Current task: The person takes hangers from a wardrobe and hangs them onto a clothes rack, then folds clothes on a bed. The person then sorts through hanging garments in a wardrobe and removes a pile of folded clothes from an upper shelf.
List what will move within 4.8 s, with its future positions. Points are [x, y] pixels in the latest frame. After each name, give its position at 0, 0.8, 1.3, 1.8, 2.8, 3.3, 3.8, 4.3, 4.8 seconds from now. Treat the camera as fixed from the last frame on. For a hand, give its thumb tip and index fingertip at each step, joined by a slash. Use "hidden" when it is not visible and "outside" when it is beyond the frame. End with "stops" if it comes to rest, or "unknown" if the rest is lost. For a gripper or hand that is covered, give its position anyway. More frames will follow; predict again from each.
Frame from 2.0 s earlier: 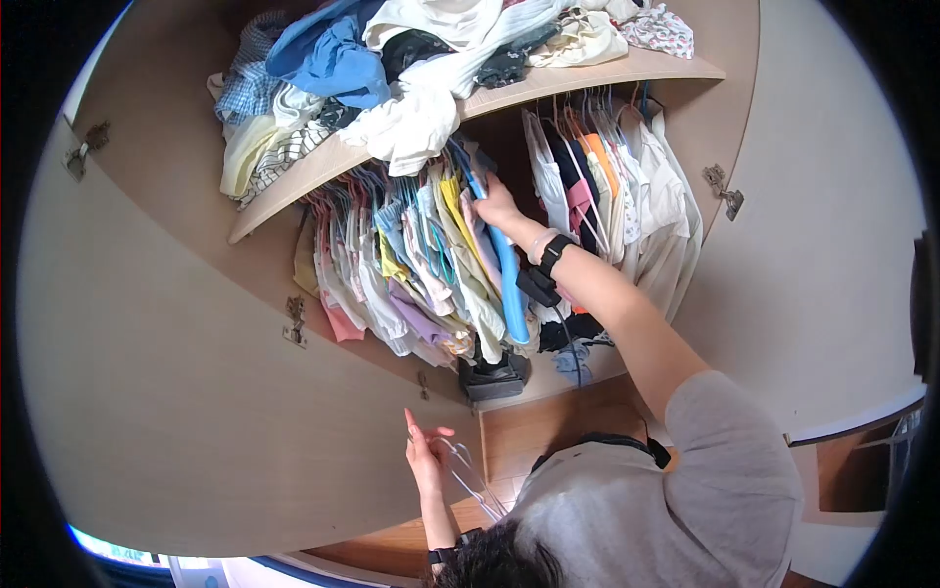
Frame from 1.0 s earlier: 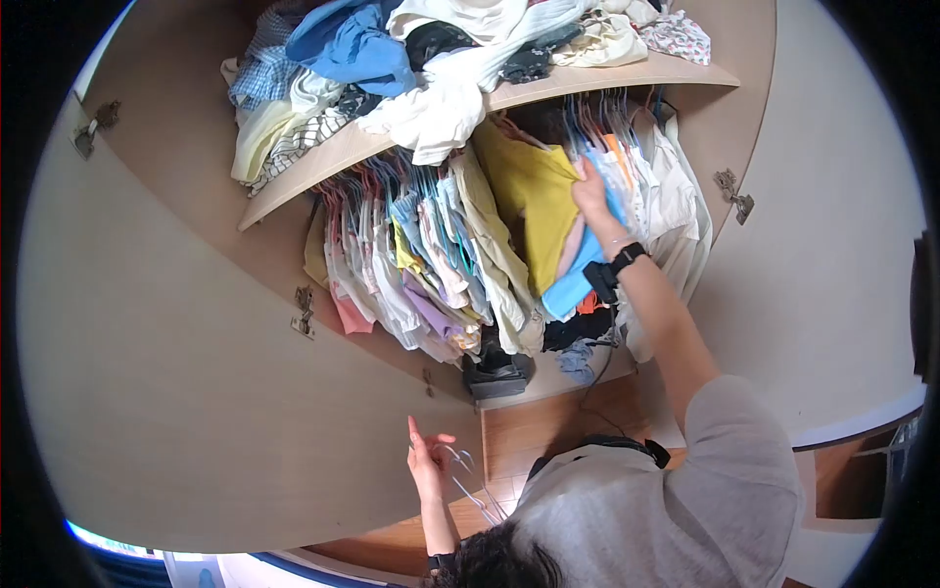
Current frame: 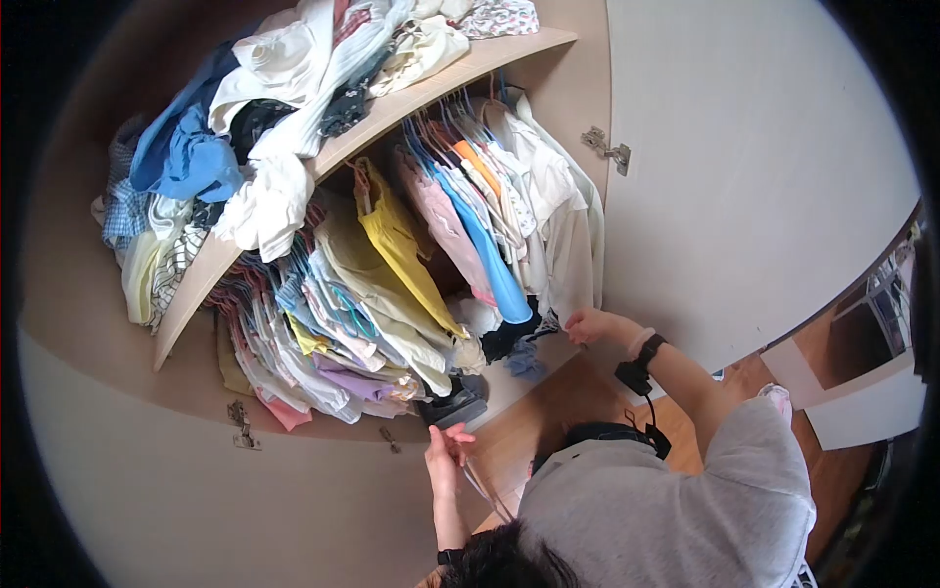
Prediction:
white plastic hangers: [486, 490] [484, 489] [475, 520] [478, 533] [475, 528] stops
beige garment on a hanger: [370, 268] [370, 268] [376, 308] [406, 252] [396, 234] stops
grey garment on a hanger: hidden hidden hidden [364, 267] [396, 236] [374, 227] stops
cream garment on a hanger: [411, 350] [411, 350] [411, 350] [411, 350] [411, 350] [396, 311] [403, 265] [452, 343] [452, 343]
light blue shirt on a hanger: hidden hidden hidden hidden hidden [334, 315] [334, 315] [360, 285] [365, 252]
pale blue patterned garment on a hanger: hidden hidden hidden hidden hidden hidden hidden [357, 288] [371, 308]
left hand: [430, 428]/[463, 429] [429, 427]/[461, 426] [404, 478]/[434, 469] [399, 502]/[427, 490] [396, 497]/[424, 486] [393, 494]/[423, 482] [392, 498]/[421, 487] stops
right hand: [570, 335]/[566, 331] [558, 340]/[555, 338] [333, 265]/[327, 238] [391, 177]/[386, 148] [400, 194]/[395, 166] [373, 270]/[368, 238] [381, 245]/[376, 206] [378, 210]/[369, 189] [328, 274]/[317, 238]

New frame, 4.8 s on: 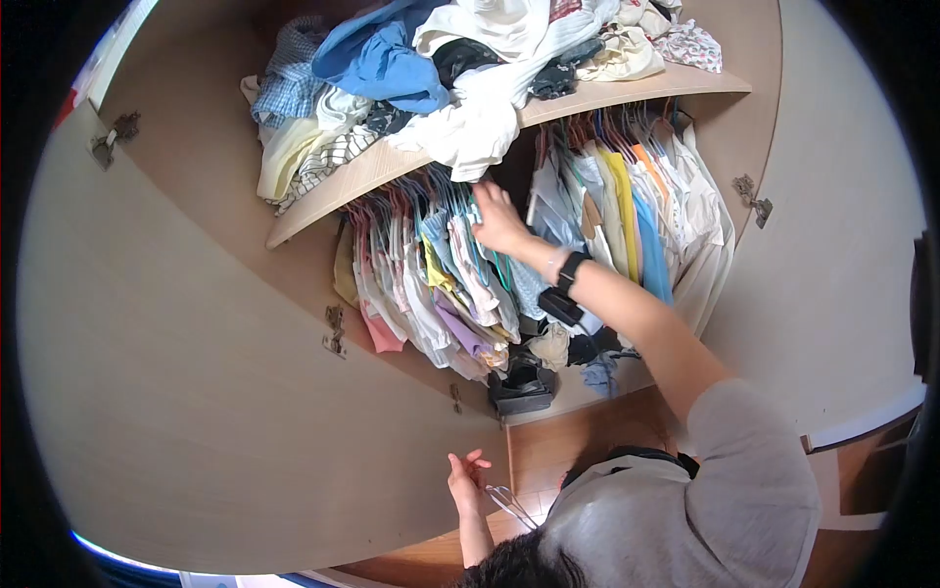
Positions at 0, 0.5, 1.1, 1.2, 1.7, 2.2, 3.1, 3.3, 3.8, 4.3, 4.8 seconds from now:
white plastic hangers: [511, 506] [511, 505] [516, 500] [516, 502] [524, 490] [507, 442] [562, 422] [556, 388] [552, 439] [566, 543] outside
pale blue patterned garment on a hanger: [514, 265] [538, 242] [554, 265] [587, 294] [587, 294] [587, 294] [587, 294] [587, 294] hidden hidden hidden
dark green garment on a hanger: hidden [496, 247] [496, 247] [496, 247] [548, 174] hidden hidden hidden hidden hidden hidden
pale pink shirt on a hanger: [473, 272] [473, 272] [473, 272] [473, 272] [527, 232] [544, 228] [544, 228] [544, 228] [544, 228] [544, 228] hidden
left hand: [450, 456]/[480, 454] [450, 454]/[480, 453] [460, 445]/[491, 445] [458, 448]/[487, 448] [474, 429]/[504, 431] [444, 391]/[473, 386] [511, 400]/[527, 403] [509, 418]/[511, 418] [531, 471]/[524, 476] [576, 574]/[575, 575] outside
right hand: [480, 221]/[480, 185] [531, 197]/[528, 177] [553, 200]/[552, 182] [518, 216]/[518, 186] [542, 207]/[539, 189] [566, 284]/[563, 252] [591, 407]/[590, 408] [594, 376]/[591, 384] [579, 407]/[581, 414] [560, 507]/[562, 507] outside

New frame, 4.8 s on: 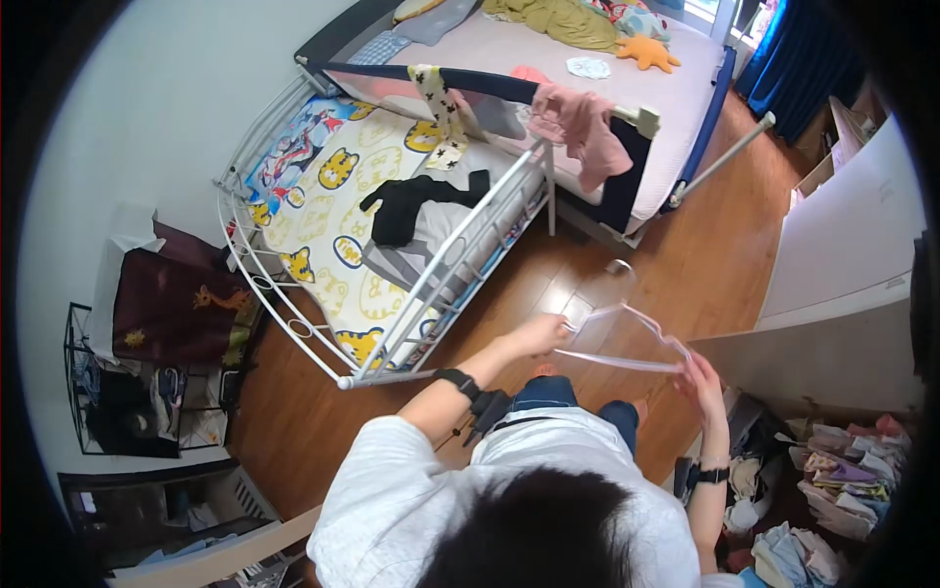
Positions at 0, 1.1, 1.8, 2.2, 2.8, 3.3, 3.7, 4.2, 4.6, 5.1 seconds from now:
black garment: [408, 206] [408, 206] [396, 193] [376, 185] [477, 203] [769, 81] [671, 87] [653, 150] stops
pink trousers: [579, 129] [579, 129] [579, 129] [579, 129] [579, 129] [577, 125] [572, 134] [445, 63] [512, 5] [592, 4]
left hand: [567, 329]/[567, 330] [378, 241]/[378, 246] [377, 195]/[369, 202] [353, 175]/[348, 173] [424, 126]/[432, 123] [552, 118]/[542, 122] [541, 111]/[548, 117] [370, 30]/[363, 30] outside outside
right hand: [691, 364]/[685, 357] [517, 161]/[518, 168] [537, 172]/[539, 179] [470, 165]/[474, 150] [461, 188]/[456, 175] [750, 74]/[752, 69] [671, 62]/[676, 65] [649, 79]/[649, 85] outside outside

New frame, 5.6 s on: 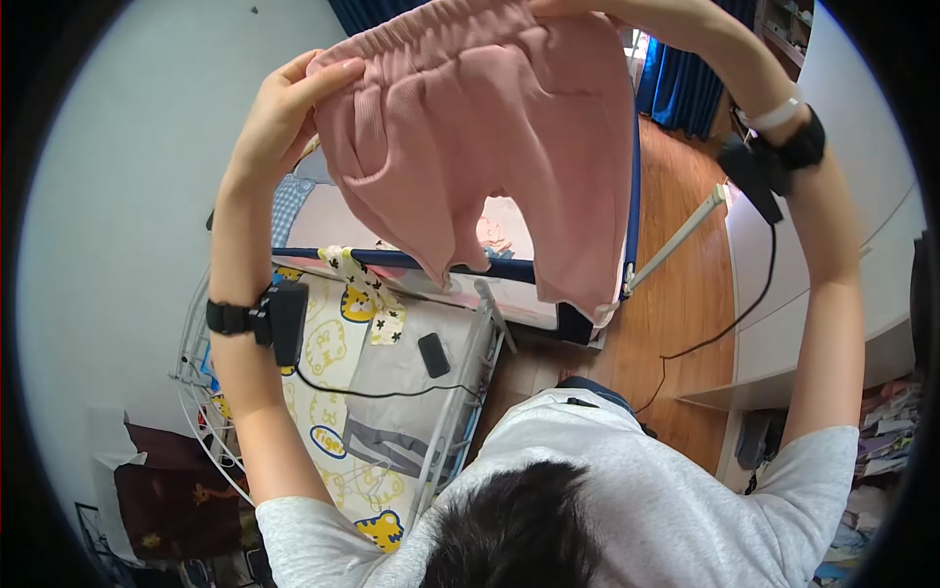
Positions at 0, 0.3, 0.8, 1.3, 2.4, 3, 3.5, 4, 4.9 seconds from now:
pink trousers: [485, 140] [412, 161] [349, 330] [446, 414] [373, 467] hidden hidden hidden hidden
left hand: [351, 66]/[357, 67] [334, 47]/[333, 44] [284, 348]/[271, 287] [373, 423]/[426, 403] [337, 457]/[336, 453] unknown
right hand: [547, 2]/outside [349, 22]/[352, 6] [439, 283]/[426, 303] [450, 372]/[430, 377] [505, 358]/[502, 356] unknown

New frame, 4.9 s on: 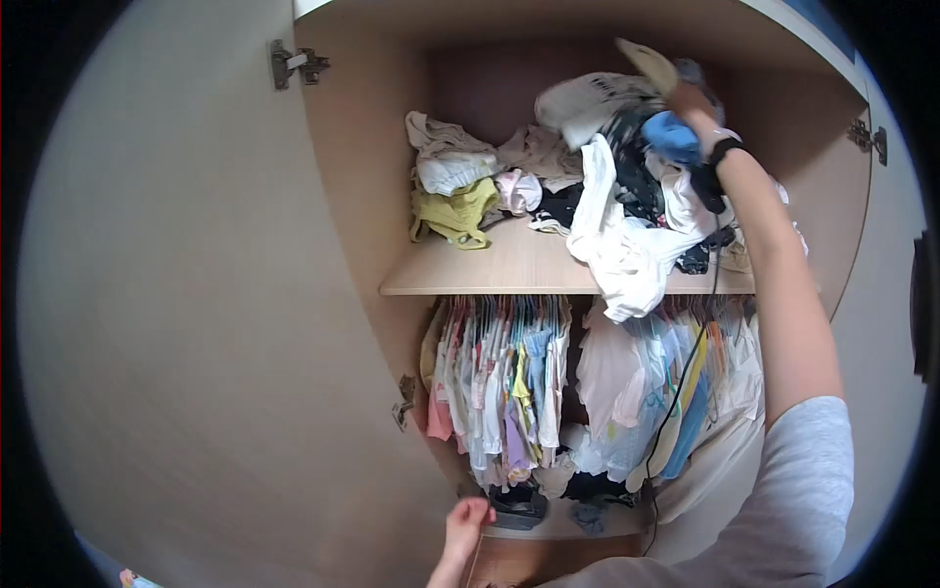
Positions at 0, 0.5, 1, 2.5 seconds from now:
pile of mixed clothes: [632, 169] [679, 185] [670, 186] [720, 325]
left hand: [481, 502]/[487, 506] [633, 304]/[616, 272] [592, 154]/[588, 165] [745, 388]/[715, 387]
right hand: [671, 95]/[675, 93] [749, 161]/[740, 173] [751, 175]/[752, 176] [725, 385]/[704, 370]

